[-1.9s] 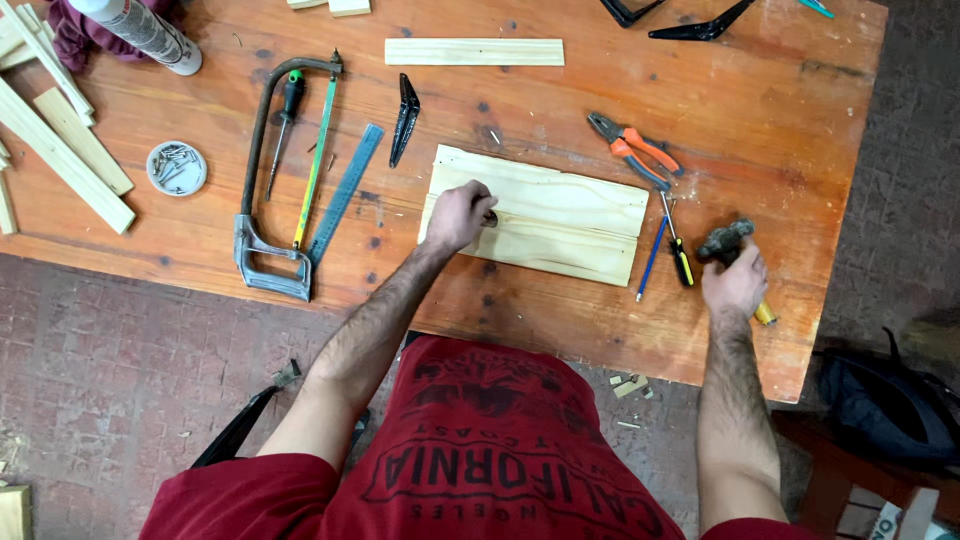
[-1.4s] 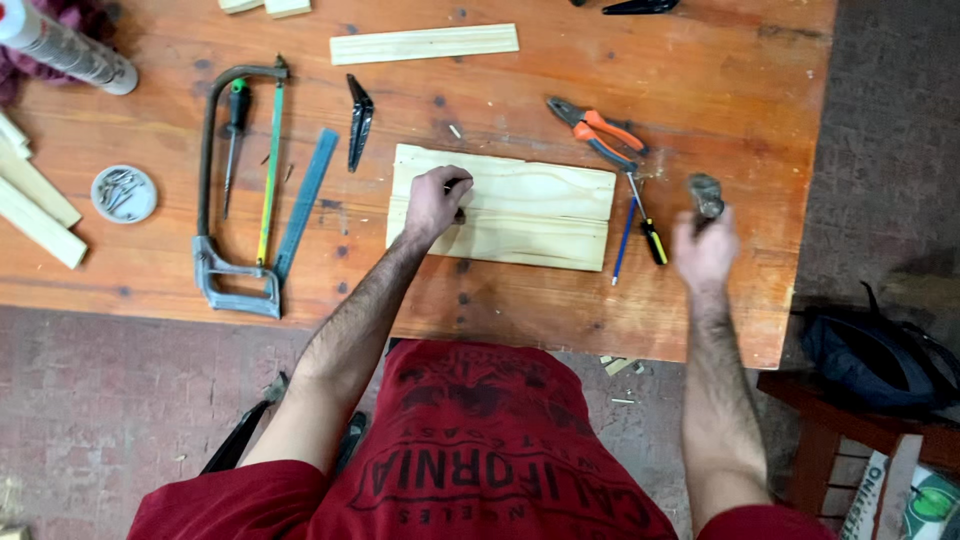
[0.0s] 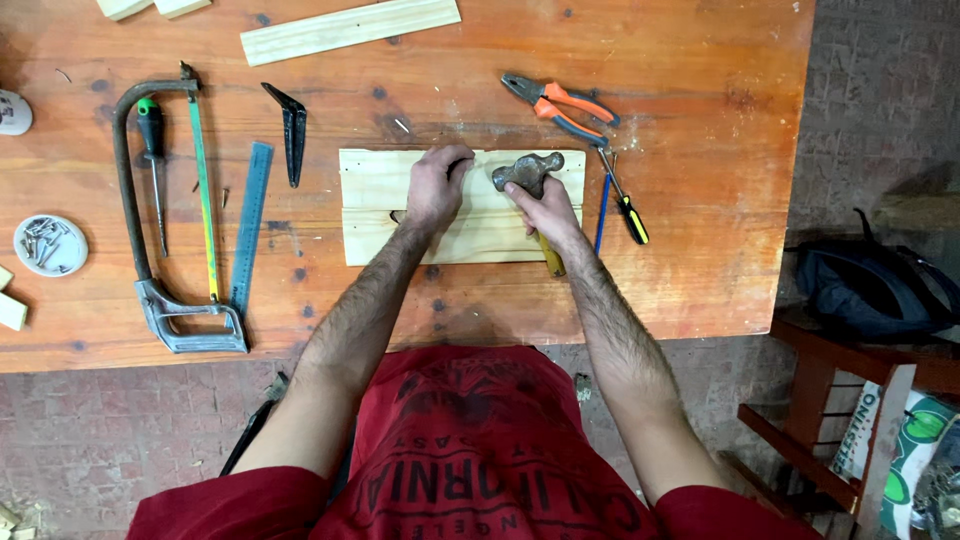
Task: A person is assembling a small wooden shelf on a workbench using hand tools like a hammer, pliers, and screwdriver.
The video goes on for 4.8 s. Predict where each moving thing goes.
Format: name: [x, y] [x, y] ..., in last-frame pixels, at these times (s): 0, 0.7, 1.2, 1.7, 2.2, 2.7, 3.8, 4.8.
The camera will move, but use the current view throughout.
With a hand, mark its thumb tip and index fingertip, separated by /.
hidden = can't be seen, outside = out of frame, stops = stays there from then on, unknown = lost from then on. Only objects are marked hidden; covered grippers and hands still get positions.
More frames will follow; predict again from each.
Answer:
ball-peen hammer with yellow handle: [537, 207] [538, 208] [537, 208] [537, 207] [532, 189] [516, 181] [552, 188] [515, 188]
left hand: [470, 161]/[474, 155] [470, 162]/[474, 157] [470, 162]/[474, 159] [472, 167]/[465, 132] [473, 167]/[469, 136] [474, 165]/[465, 140] [450, 171]/[457, 148] [469, 193]/[446, 149]
right hand: [506, 184]/[518, 193] [507, 187]/[518, 195] [509, 185]/[520, 193] [509, 183]/[519, 192] [492, 170]/[526, 174] [477, 168]/[509, 154] [536, 194]/[556, 188] [509, 197]/[525, 193]

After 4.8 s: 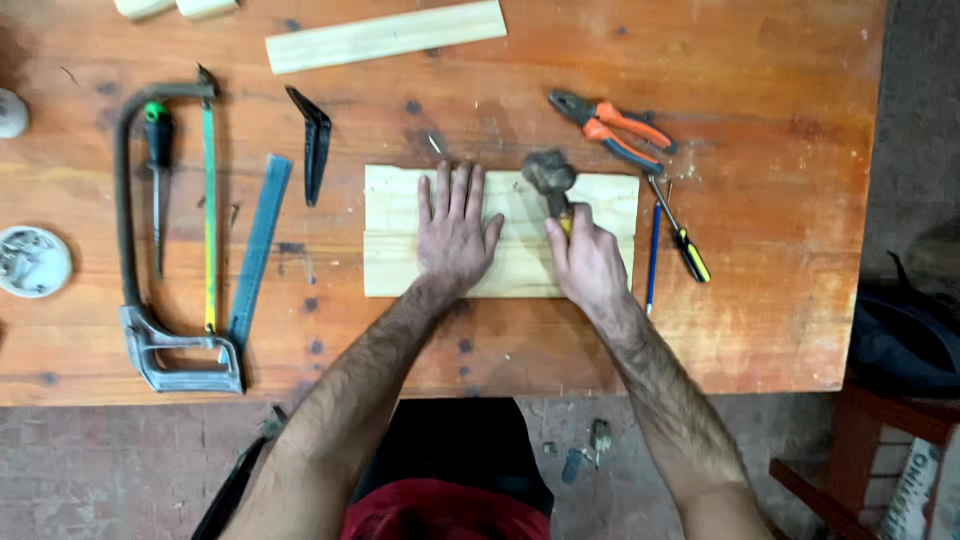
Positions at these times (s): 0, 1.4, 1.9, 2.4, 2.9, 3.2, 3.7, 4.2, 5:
ball-peen hammer with yellow handle: [562, 212] [553, 215] [548, 221] [550, 223] [546, 224] [553, 227] [555, 224] [564, 216] [573, 219]
right hand: [552, 223]/[567, 219] [543, 224]/[563, 215] [533, 231]/[554, 222] [538, 230]/[560, 224] [535, 236]/[558, 222] [539, 238]/[563, 223] [543, 232]/[555, 228] [556, 221]/[566, 217] [561, 220]/[570, 212]

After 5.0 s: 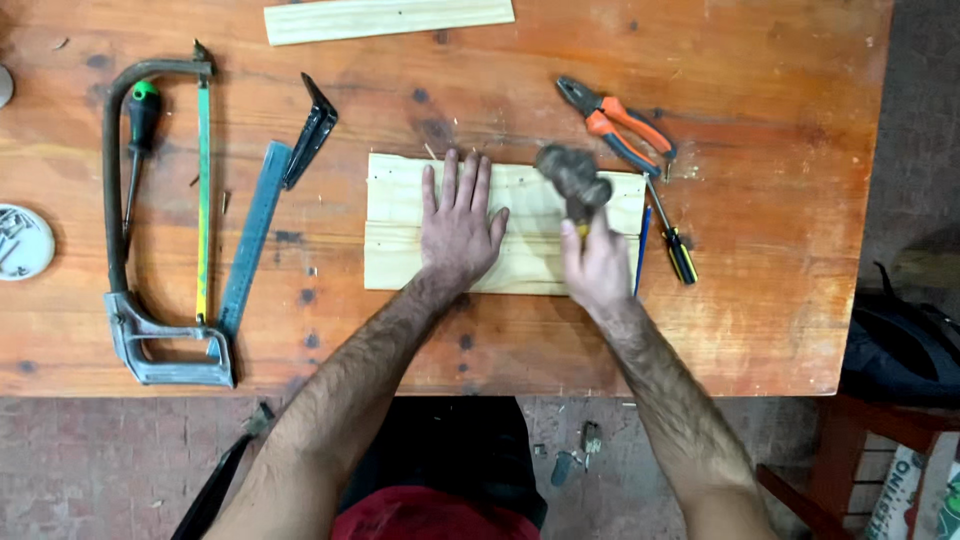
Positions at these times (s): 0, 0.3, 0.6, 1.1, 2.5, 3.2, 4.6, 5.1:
ball-peen hammer with yellow handle: [581, 220] [568, 217] [561, 214] [610, 212] [633, 255] [682, 315] [645, 365] [697, 365]
plain wide pine board: [507, 197] [507, 197] [507, 197] [507, 197] [490, 195] [503, 252] [540, 259] [609, 263]
left hand: [508, 211]/[485, 160] [509, 212]/[486, 162] [510, 212]/[487, 162] [507, 216]/[487, 164] [513, 174]/[512, 168] [512, 232]/[527, 203] [563, 278]/[563, 228] [612, 283]/[614, 220]
right hand: [569, 220]/[577, 214] [555, 226]/[577, 216] [547, 221]/[570, 219] [594, 215]/[609, 212] [616, 253]/[620, 256] [665, 312]/[650, 328] [637, 359]/[635, 373] [688, 360]/[684, 375]

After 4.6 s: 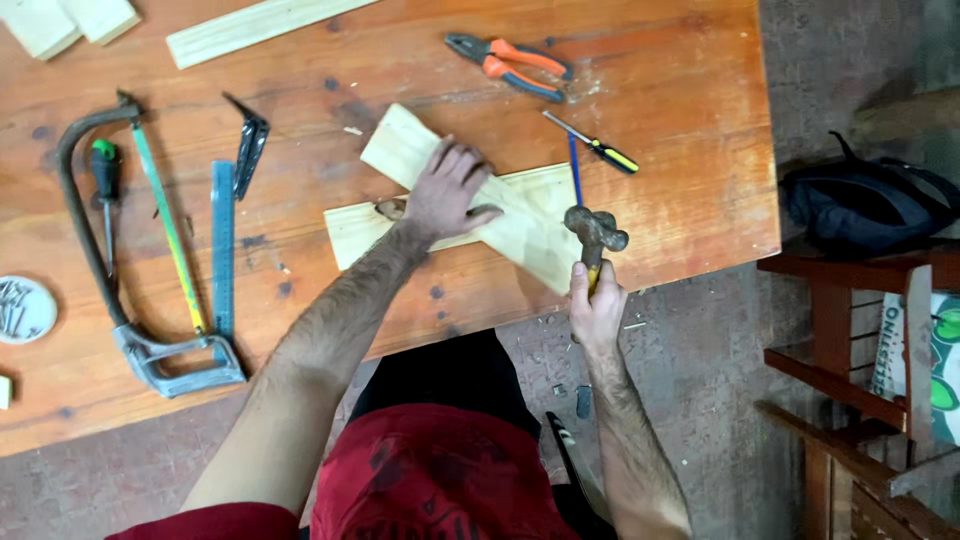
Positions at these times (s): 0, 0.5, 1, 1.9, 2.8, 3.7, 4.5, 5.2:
ball-peen hammer with yellow handle: [591, 267] [642, 255] [620, 230] [580, 226] [531, 216] [535, 217] [534, 217] [643, 174]
plain wide pine board: [477, 201] [533, 187] [490, 197] [471, 188] stops
left hand: [503, 213]/[490, 168] [543, 204]/[530, 147] [453, 250]/[435, 180] [501, 228]/[481, 159] [502, 230]/[483, 157] [502, 229]/[485, 157] [499, 227]/[483, 156] [506, 217]/[480, 157]
right hand: [582, 264]/[585, 278] [629, 253]/[632, 268] [602, 230]/[609, 239] [564, 230]/[576, 240] [518, 226]/[541, 220] [518, 224]/[543, 214] [519, 226]/[542, 217] [622, 174]/[650, 168]

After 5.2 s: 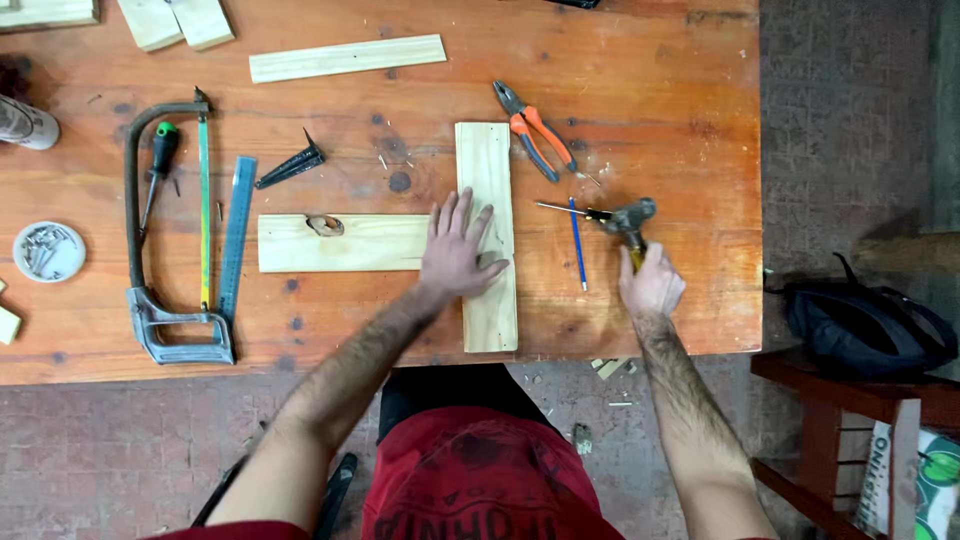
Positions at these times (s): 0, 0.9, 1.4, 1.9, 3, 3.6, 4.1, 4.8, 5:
ball-peen hammer with yellow handle: [638, 251] [661, 252] [661, 252] [661, 252] [661, 252] [661, 252] [661, 252] [664, 246] [654, 241]
plain wide pine board: [486, 237] [486, 217] [470, 218] [472, 222] [490, 228] stops
left hand: [506, 264]/[493, 206] [467, 216]/[467, 212] [463, 226]/[465, 223] [457, 230]/[464, 225] [468, 222]/[467, 216] [476, 232]/[460, 227] [501, 279]/[501, 210] [522, 268]/[489, 205] [520, 269]/[488, 198]
right hand: [620, 247]/[646, 248] [521, 253]/[522, 235] [484, 252]/[478, 220] [474, 271]/[470, 250] [504, 246]/[506, 222] [496, 250]/[510, 242] [495, 248]/[512, 230] [646, 235]/[663, 241] [634, 235]/[644, 241]

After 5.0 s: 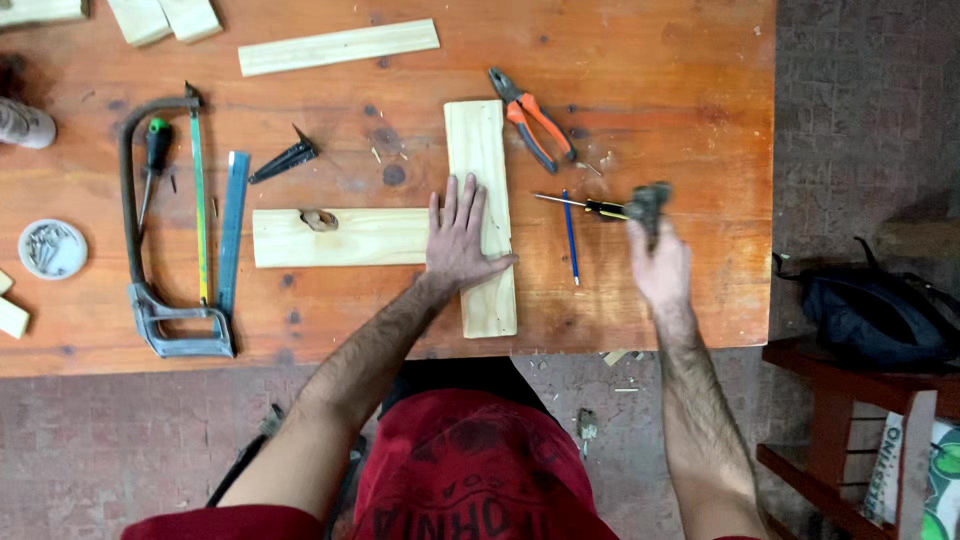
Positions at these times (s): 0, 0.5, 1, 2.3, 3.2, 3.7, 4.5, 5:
ball-peen hammer with yellow handle: [653, 233] [542, 239] [532, 233] [545, 234] [565, 231] [659, 252] stops
plain wide pine board: [480, 219] [480, 219] [480, 219] [480, 219] [480, 219] [485, 223] [474, 198] [467, 191]
left hand: [516, 260]/[483, 188] [516, 264]/[493, 187] [514, 265]/[492, 188] [512, 263]/[493, 186] [514, 258]/[497, 185] [509, 244]/[507, 214] [462, 202]/[465, 201] [462, 194]/[463, 192]
right hand: [633, 225]/[644, 231] [515, 233]/[539, 228] [514, 233]/[538, 227] [525, 232]/[543, 211] [539, 230]/[564, 216] [631, 242]/[658, 225] [538, 221]/[536, 199] [465, 255]/[465, 207]

